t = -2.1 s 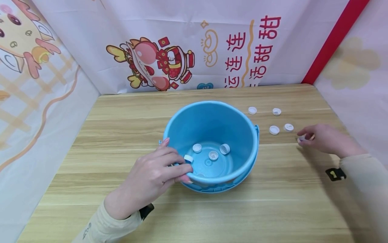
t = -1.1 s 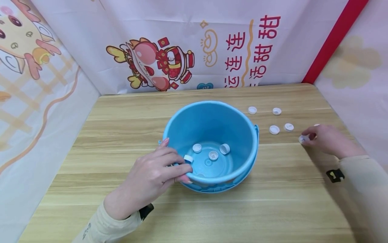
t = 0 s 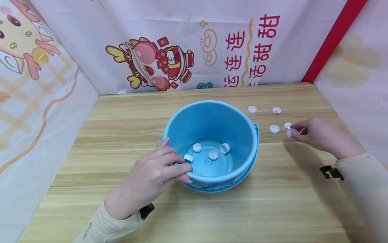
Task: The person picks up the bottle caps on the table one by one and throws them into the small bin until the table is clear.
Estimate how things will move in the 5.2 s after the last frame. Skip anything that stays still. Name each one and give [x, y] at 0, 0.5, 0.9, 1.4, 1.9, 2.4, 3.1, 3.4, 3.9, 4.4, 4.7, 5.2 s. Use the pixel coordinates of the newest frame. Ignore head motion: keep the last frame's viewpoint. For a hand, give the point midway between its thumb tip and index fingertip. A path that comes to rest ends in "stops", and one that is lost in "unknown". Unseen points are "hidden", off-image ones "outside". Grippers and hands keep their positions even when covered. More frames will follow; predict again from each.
white bottle cap: [292, 133] [283, 130] [276, 126] [264, 120] [250, 119] [238, 119] [226, 125] [224, 135] [210, 171] stops
right hand: [286, 133] [276, 132] [271, 128] [259, 123] [246, 122] [235, 123] [224, 130] [224, 132] [232, 122] [256, 110] [267, 116] [272, 128]

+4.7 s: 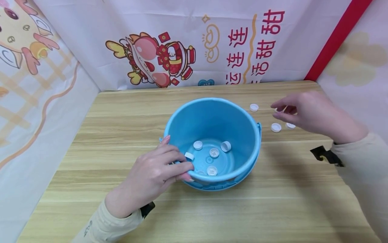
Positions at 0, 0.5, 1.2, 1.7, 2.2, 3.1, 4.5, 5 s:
white bottle cap: [276, 127] [276, 127] [276, 127] [276, 127] [276, 126] [273, 125] [256, 93] [223, 99]
right hand: [270, 115] [275, 126] [274, 128] [274, 131] [270, 127] [265, 127] [247, 94] [216, 102]

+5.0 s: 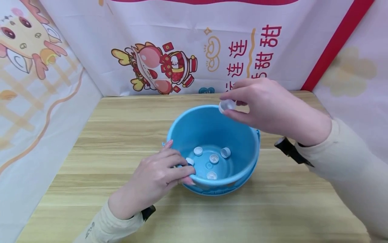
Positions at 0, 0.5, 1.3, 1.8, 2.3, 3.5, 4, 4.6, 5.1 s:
white bottle cap: [227, 106] [211, 107] [215, 166] stops
white bottle cap: [317, 134] [317, 134] [317, 134] [317, 134] [317, 134] [316, 133] [319, 135] [318, 138] [302, 122]
right hand: [218, 109] [205, 111] [214, 109] [261, 103] [286, 119] [308, 135] [313, 133] [314, 138] [296, 123]

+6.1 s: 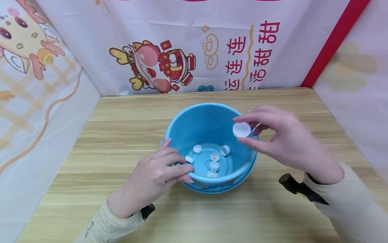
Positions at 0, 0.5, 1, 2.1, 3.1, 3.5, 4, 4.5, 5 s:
white bottle cap: [242, 130] [217, 136] [213, 138] [208, 157] stops
right hand: [236, 134] [211, 140] [207, 142] [241, 119] [268, 110] [273, 111] [283, 126] [283, 130] [281, 130]

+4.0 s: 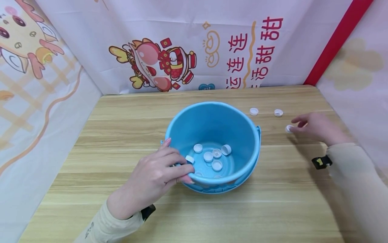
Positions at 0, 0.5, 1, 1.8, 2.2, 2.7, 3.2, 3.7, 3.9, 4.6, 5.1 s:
white bottle cap: [290, 128] [290, 128] [289, 128] [287, 130] [285, 130] [275, 112] [242, 119] [225, 138] [220, 173] stops
left hand: [191, 177] [192, 177] [195, 175] [193, 177] [192, 178] [193, 176] [192, 171] [183, 116] [188, 116] [182, 133] [174, 167]
right hand: [286, 126] [285, 130] [283, 129] [283, 127] [283, 128] [268, 115] [236, 122] [220, 141] [221, 140] [267, 111] [280, 113]

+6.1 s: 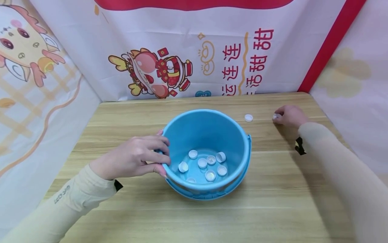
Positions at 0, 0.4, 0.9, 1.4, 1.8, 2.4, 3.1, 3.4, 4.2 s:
white bottle cap: [277, 117] [278, 103] [267, 98] [240, 110] [225, 118] [217, 117] [203, 138] [193, 152] [193, 152]
right hand: [271, 116] [270, 104] [257, 100] [232, 113] [218, 122] [209, 121] [200, 115] [214, 103] [244, 114]

